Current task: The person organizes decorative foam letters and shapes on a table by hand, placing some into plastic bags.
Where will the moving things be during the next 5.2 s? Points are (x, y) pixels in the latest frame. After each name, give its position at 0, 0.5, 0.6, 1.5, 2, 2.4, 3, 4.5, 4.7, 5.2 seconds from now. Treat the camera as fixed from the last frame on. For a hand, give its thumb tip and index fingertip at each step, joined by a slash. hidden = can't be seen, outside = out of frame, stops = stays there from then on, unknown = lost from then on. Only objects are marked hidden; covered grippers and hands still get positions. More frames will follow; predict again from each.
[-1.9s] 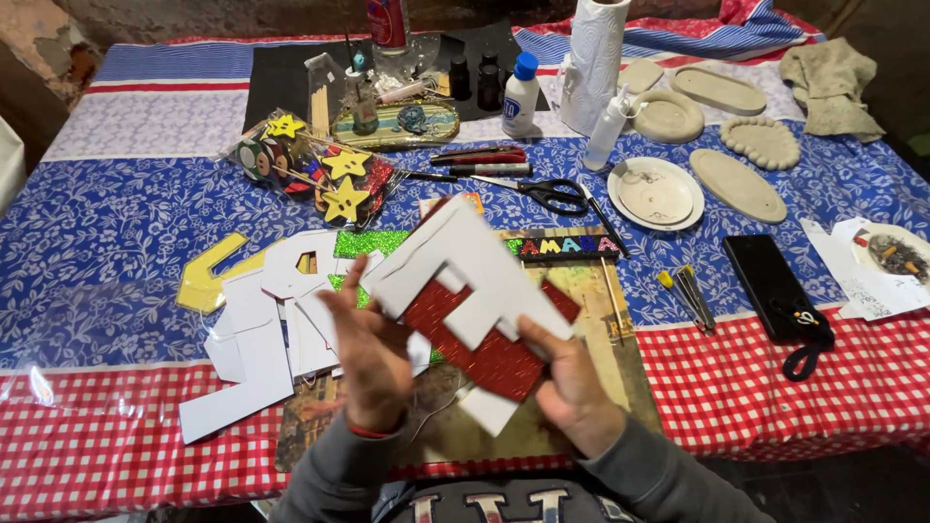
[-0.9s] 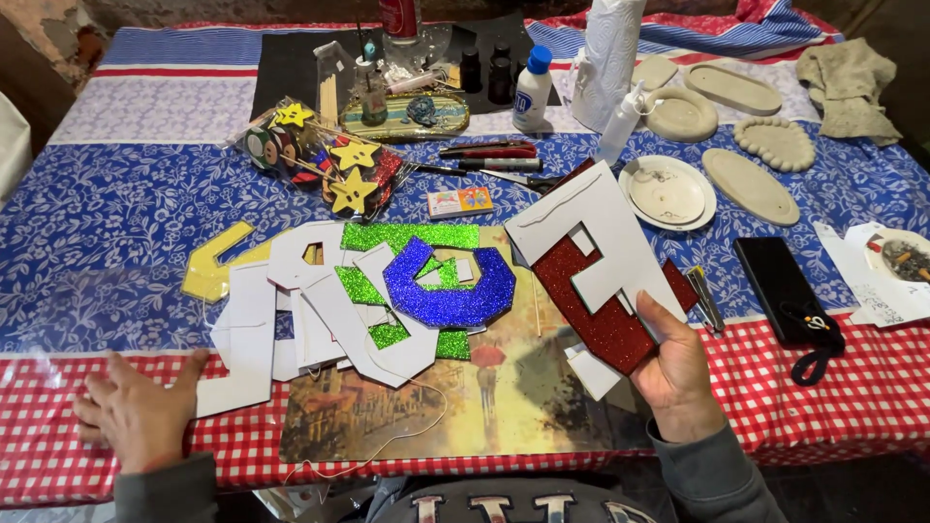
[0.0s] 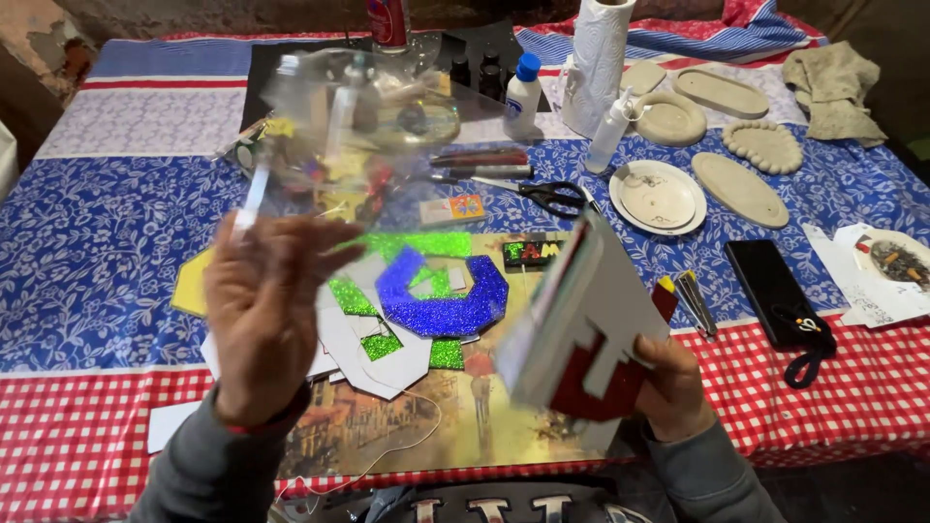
stack of white and red glitter foam letters: (589, 331) (605, 367) (648, 388) (577, 346) (593, 336) (601, 334) (621, 365) (596, 364) (625, 340) (582, 359)
clear plastic bag: (356, 145) (532, 343) (530, 374) (405, 315) (421, 298) (217, 176) (385, 315) (393, 319) (387, 315) (385, 308)
left hand: (289, 241)/(303, 238) (392, 279)/(452, 265) (451, 292)/(487, 280) (317, 308)/(323, 277) (324, 266)/(327, 242) (187, 128)/(150, 36) (472, 317)/(487, 288) (496, 300)/(487, 299) (482, 283)/(476, 282) (486, 264)/(477, 266)
right hand: (643, 339)/(602, 301) (625, 332)/(583, 292) (631, 334)/(586, 298) (624, 328)/(605, 304) (639, 321)/(616, 297) (654, 320)/(627, 301) (679, 355)/(655, 333) (633, 349)/(624, 334) (677, 339)/(666, 323) (621, 388)/(616, 380)

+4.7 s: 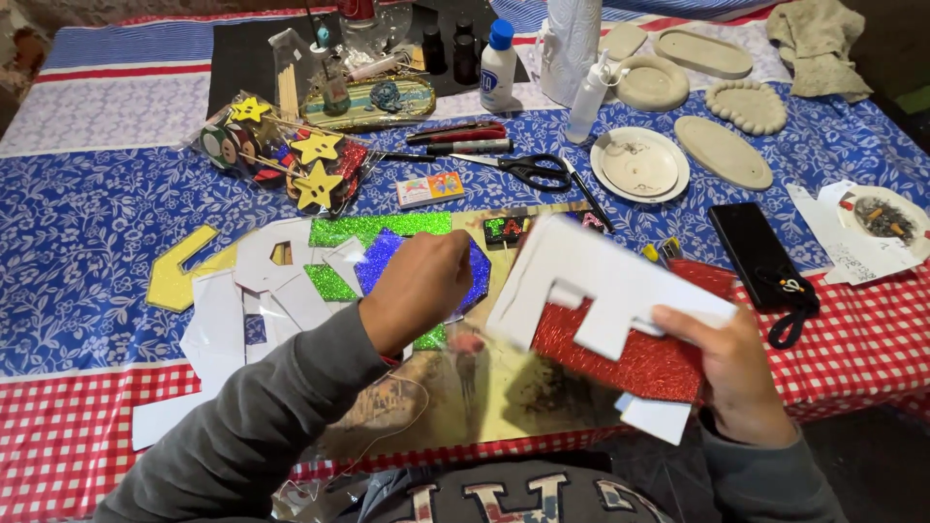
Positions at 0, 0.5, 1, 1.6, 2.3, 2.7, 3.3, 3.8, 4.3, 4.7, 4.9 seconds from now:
stack of white and red glitter foam letters: (610, 317) (567, 338) (565, 341) (553, 358) (545, 347) (539, 336) (530, 326) (525, 314) (538, 309) (571, 304) (571, 314)
clear plastic bag: (349, 305) (348, 300) (352, 296) (352, 291) (353, 290) (353, 286) (345, 258) (333, 302) (340, 291) (321, 283) (321, 284)
left hand: (463, 266)/(457, 265) (467, 247)/(458, 248) (471, 246)/(460, 247) (472, 256)/(468, 255) (486, 267)/(479, 268) (481, 258)/(476, 263) (443, 284)/(453, 275) (428, 287)/(420, 271) (438, 300)/(408, 285) (428, 289)/(417, 292) (422, 300)/(421, 283)
right hand: (661, 314)/(651, 298) (606, 365)/(601, 358) (607, 350)/(598, 344) (581, 369)/(574, 360) (570, 344)/(566, 322) (580, 316)/(572, 306) (572, 307)/(564, 289) (561, 299)/(550, 286) (575, 294)/(570, 279) (619, 297)/(612, 274) (624, 306)/(611, 284)

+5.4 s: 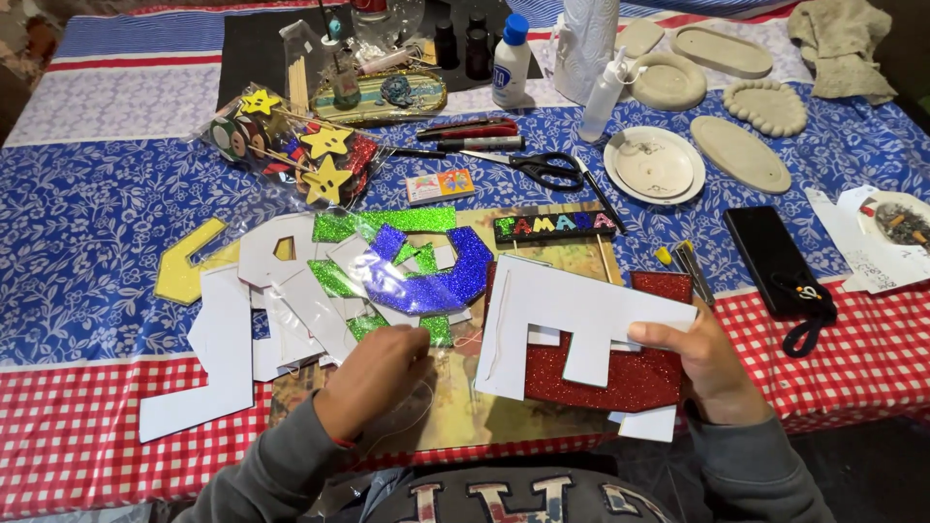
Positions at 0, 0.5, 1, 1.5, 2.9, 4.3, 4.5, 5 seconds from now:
stack of white and red glitter foam letters: (589, 341) (588, 337) (587, 352) (582, 361) (555, 363) (524, 331) stops
clear plastic bag: (349, 283) (357, 283) (330, 288) (352, 283) (357, 297) (357, 282) stops
left hand: (428, 363)/(415, 355) (421, 371)/(430, 353) (428, 316)/(422, 309) (448, 344)/(425, 323) (459, 340)/(459, 306) (418, 344)/(413, 325) (418, 342)/(410, 323) (407, 346)/(408, 319)
right hand: (636, 329)/(621, 314) (641, 329)/(628, 309) (637, 341)/(622, 321) (631, 346)/(615, 329) (583, 332)/(571, 308) (567, 314)/(555, 297) (564, 316)/(557, 292) (565, 314)/(546, 314)

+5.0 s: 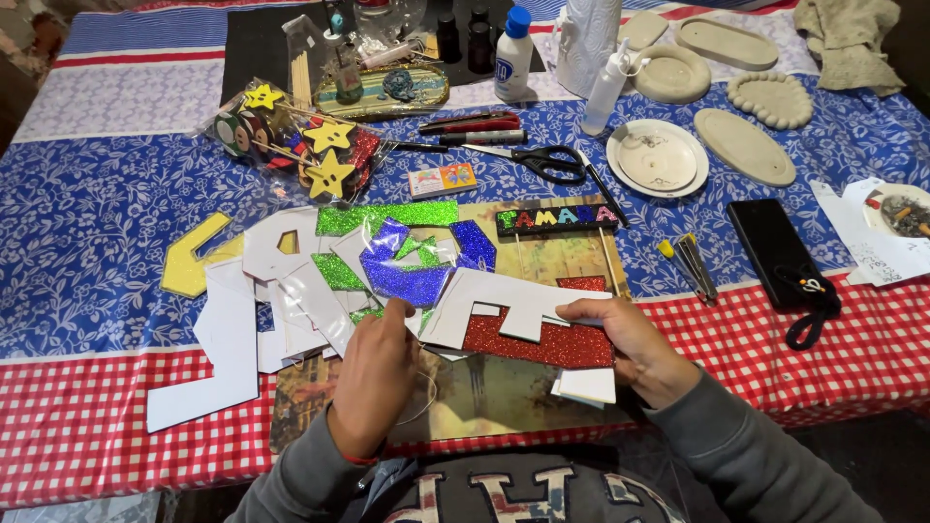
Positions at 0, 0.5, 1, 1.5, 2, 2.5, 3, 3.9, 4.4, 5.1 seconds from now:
stack of white and red glitter foam letters: (520, 324) (516, 328) (519, 331) (509, 328) (509, 329) (504, 328) (503, 321) (497, 333) (503, 335) (490, 336)
left hand: (407, 340)/(407, 314) (410, 320)/(408, 307) (414, 324)/(410, 311) (410, 344)/(401, 317) (419, 347)/(415, 338) (403, 357)/(401, 334) (393, 346)/(394, 323) (401, 333)/(398, 329) (398, 361)/(410, 341) (390, 344)/(380, 330)
right hand: (565, 309)/(546, 309) (561, 315)/(550, 302) (563, 321)/(551, 312) (552, 317)/(540, 310) (549, 322)/(540, 309) (548, 324)/(541, 302) (547, 314)/(531, 313) (536, 323)/(530, 313) (541, 326)/(535, 311) (535, 328)/(525, 314)

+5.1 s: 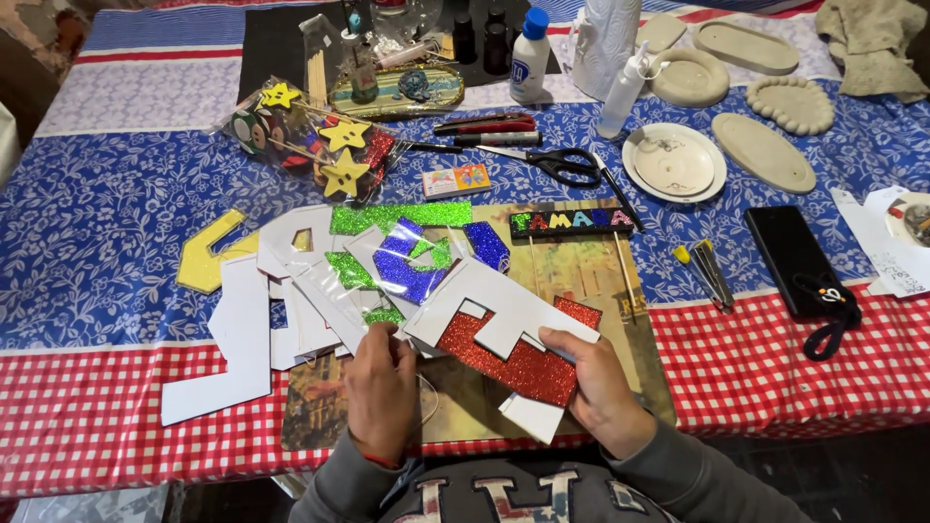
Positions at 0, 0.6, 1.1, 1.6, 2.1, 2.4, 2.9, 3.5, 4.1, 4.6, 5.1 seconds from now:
stack of white and red glitter foam letters: (503, 337) (499, 333) (501, 329) (486, 335) (482, 349) (483, 344) (474, 328) (481, 289) (502, 268) (483, 255) (477, 183)
clear plastic bag: (360, 269) (362, 262) (361, 266) (363, 301) (368, 327) (376, 318) (381, 298) (407, 284) (441, 284) (444, 275) (449, 226)
left hand: (403, 343)/(394, 328) (399, 325)/(389, 322) (415, 337)/(408, 332) (466, 376)/(461, 365) (472, 285)/(469, 280) (504, 266)/(493, 269) (504, 250)/(494, 251) (531, 211)/(512, 205) (537, 169)/(527, 163) (513, 135)/(501, 140) (388, 51)/(387, 44)
right hand: (549, 331)/(538, 316) (544, 328)/(538, 312) (541, 321)/(528, 312) (517, 335)/(515, 323) (522, 342)/(517, 323) (523, 331)/(513, 305) (521, 315)/(507, 304) (539, 269)/(548, 242) (529, 235)/(552, 190) (514, 175)/(521, 145) (554, 195)/(609, 140)

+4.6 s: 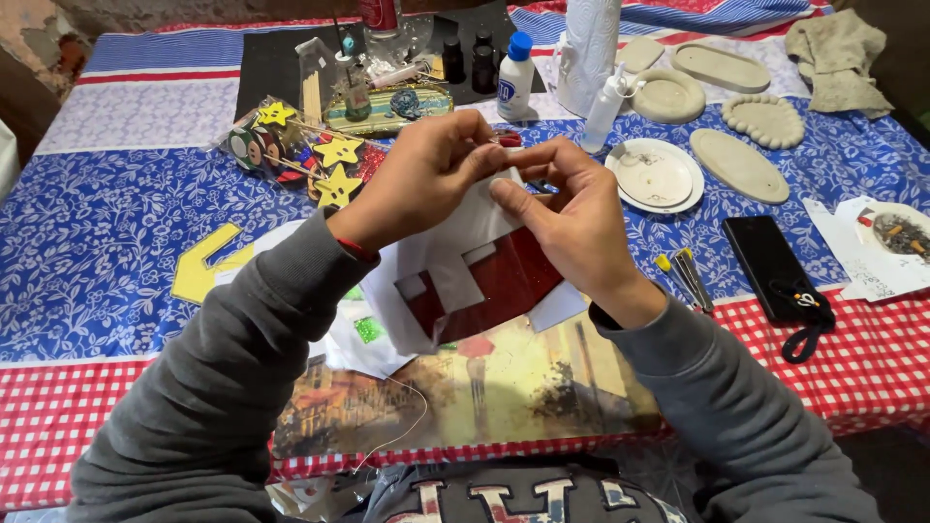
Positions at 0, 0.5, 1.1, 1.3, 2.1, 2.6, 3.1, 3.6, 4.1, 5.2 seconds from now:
stack of white and red glitter foam letters: (472, 264) (464, 194) (432, 228) (440, 238) (469, 327) (497, 307) (467, 345) (484, 300) (442, 287) (403, 361)
clear plastic bag: (436, 283) (439, 234) (436, 273) (443, 286) (481, 352) (512, 337) (477, 352) (487, 273) (446, 239) (465, 350)
left hand: (498, 152)/(487, 156) (381, 77)/(380, 70) (352, 145)/(354, 124) (373, 169)/(371, 149) (432, 262)/(464, 229) (459, 268)/(477, 242) (444, 280)/(472, 271) (400, 211)/(422, 165) (432, 156)/(434, 101) (347, 366)/(349, 339)
right hand: (499, 188)/(505, 161) (535, 204)/(582, 153) (491, 209)/(508, 151) (508, 180)/(521, 167) (524, 262)/(514, 233) (534, 251)/(533, 245) (586, 335)/(579, 304) (600, 235)/(606, 225) (479, 244)/(458, 163) (594, 299)/(598, 296)

